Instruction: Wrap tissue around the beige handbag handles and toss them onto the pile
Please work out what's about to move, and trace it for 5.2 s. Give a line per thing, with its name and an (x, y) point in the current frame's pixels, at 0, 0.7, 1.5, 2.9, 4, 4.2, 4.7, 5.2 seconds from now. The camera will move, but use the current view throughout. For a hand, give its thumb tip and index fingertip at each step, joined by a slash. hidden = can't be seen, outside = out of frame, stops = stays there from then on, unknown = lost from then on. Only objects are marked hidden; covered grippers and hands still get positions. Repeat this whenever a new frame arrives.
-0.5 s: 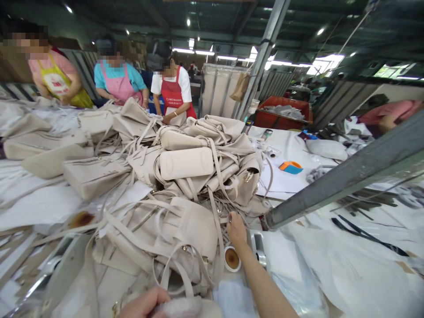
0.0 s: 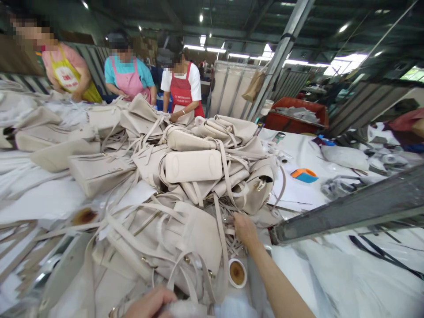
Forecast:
right hand: (236, 219)/(233, 221) outside outside outside outside outside outside outside

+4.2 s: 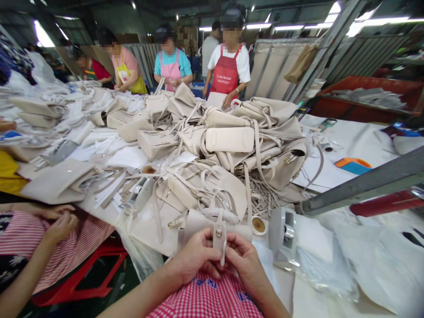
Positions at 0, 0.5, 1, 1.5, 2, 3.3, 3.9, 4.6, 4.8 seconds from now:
short beige strap: (223, 251) (221, 231) (222, 229) (219, 224) (220, 223) (212, 217) (208, 227) (212, 225) (213, 226)
left hand: (223, 260)/(225, 239) (214, 244)/(211, 232) (216, 242)/(220, 246) (224, 248)/(220, 250) (218, 240)/(215, 246) (221, 212)/(216, 215) (218, 218)/(218, 221) (220, 216)/(222, 220) (221, 224)/(223, 229)
right hand: (220, 244)/(218, 243) (220, 248)/(225, 252) (218, 248)/(221, 251) (217, 243)/(215, 240) (219, 242)/(215, 239) (277, 268)/(271, 269) (250, 227)/(254, 224) (256, 234)/(257, 233) (256, 265)/(260, 257)

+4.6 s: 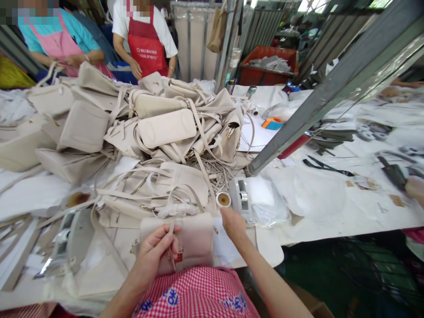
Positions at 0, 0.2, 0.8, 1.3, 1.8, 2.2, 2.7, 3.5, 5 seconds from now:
beige handbag: (179, 242) (177, 242) (179, 247) (177, 241) (177, 241) (176, 258) (183, 261) (185, 273) hidden
short beige strap: (171, 243) (172, 243) (175, 242) (182, 226) (182, 226) hidden hidden hidden hidden
white tissue sheet: (224, 244) (224, 244) (225, 233) (232, 247) (232, 279) (225, 295) outside (192, 314) (153, 283)
left hand: (173, 233)/(180, 232) (176, 242)/(183, 242) (179, 246)/(186, 241) (222, 268)/(224, 246) (222, 265)/(223, 259) (185, 241)/(179, 236) (187, 222)/(184, 227) (179, 263)/(174, 262) unknown
right hand: (222, 215)/(222, 213) (229, 241)/(231, 232) (229, 238)/(227, 239) (239, 251)/(235, 248) (243, 258)/(231, 246) (227, 262)/(220, 260) (223, 269)/(213, 270) (200, 264)/(193, 259) (184, 245)/(183, 235)

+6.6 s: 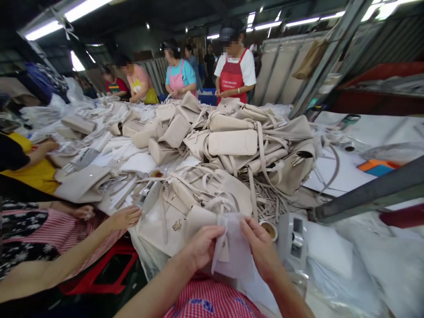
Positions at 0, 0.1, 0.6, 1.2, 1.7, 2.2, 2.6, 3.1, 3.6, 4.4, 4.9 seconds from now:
beige handbag: (209, 237) (209, 234) (212, 235) (206, 235) (206, 236) (206, 240) (203, 243) (204, 247) (202, 246) (204, 241) (209, 242)
white tissue sheet: (232, 246) (239, 244) (244, 243) (247, 238) (235, 248) (221, 240) (208, 257) (206, 254) (207, 238) (205, 255) (209, 238)
left hand: (229, 229)/(231, 236) (231, 226)/(234, 233) (236, 218)/(235, 222) (232, 216)/(241, 230) (235, 232)/(236, 230) (228, 239)/(220, 226) (214, 236)/(215, 241) (201, 241)/(209, 240) (211, 237)/(214, 235) (210, 236)/(214, 234) (209, 237)/(214, 240)
right hand: (239, 224)/(233, 218) (249, 236)/(241, 229) (240, 251)/(234, 247) (247, 246)/(238, 247) (243, 267)/(231, 251) (228, 272)/(217, 251) (216, 233)/(215, 236) (210, 226)/(215, 241) (210, 235)/(210, 237) (211, 229)/(213, 239) (210, 232)/(214, 240)

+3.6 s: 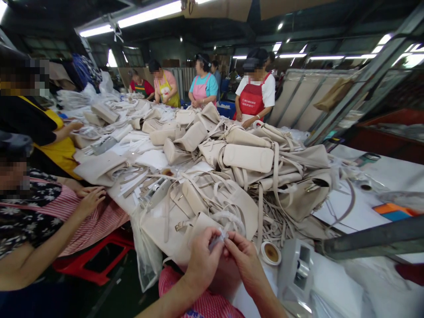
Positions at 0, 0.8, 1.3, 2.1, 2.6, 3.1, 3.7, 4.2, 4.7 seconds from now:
beige handbag: (212, 247) (215, 243) (220, 245) (225, 244) (226, 241) (228, 244) (215, 240) hidden hidden
white tissue sheet: (219, 240) (216, 256) (221, 241) (218, 248) (218, 243) (222, 241) (225, 235) hidden hidden
left hand: (222, 241)/(224, 239) (222, 239)/(225, 239) (221, 240)/(225, 244) (227, 235)/(222, 238) (227, 230)/(223, 235) (228, 232)/(224, 236) (222, 239)/(229, 246) unknown
right hand: (224, 237)/(222, 240) (225, 232)/(224, 243) (224, 235)/(224, 244) (263, 247)/(256, 246) (303, 280)/(304, 284) (272, 297)/outside (225, 232)/(231, 246) unknown

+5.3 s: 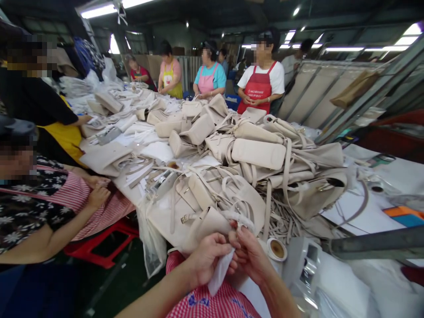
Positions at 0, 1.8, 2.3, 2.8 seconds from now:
beige handbag: (215, 238) (211, 247) (196, 191) (178, 81)
white tissue sheet: (221, 270) (214, 258) (178, 192) hidden
right hand: (238, 228)/(229, 224) (211, 273)/(208, 267) (194, 121)/(192, 133) (244, 113)/(239, 125)

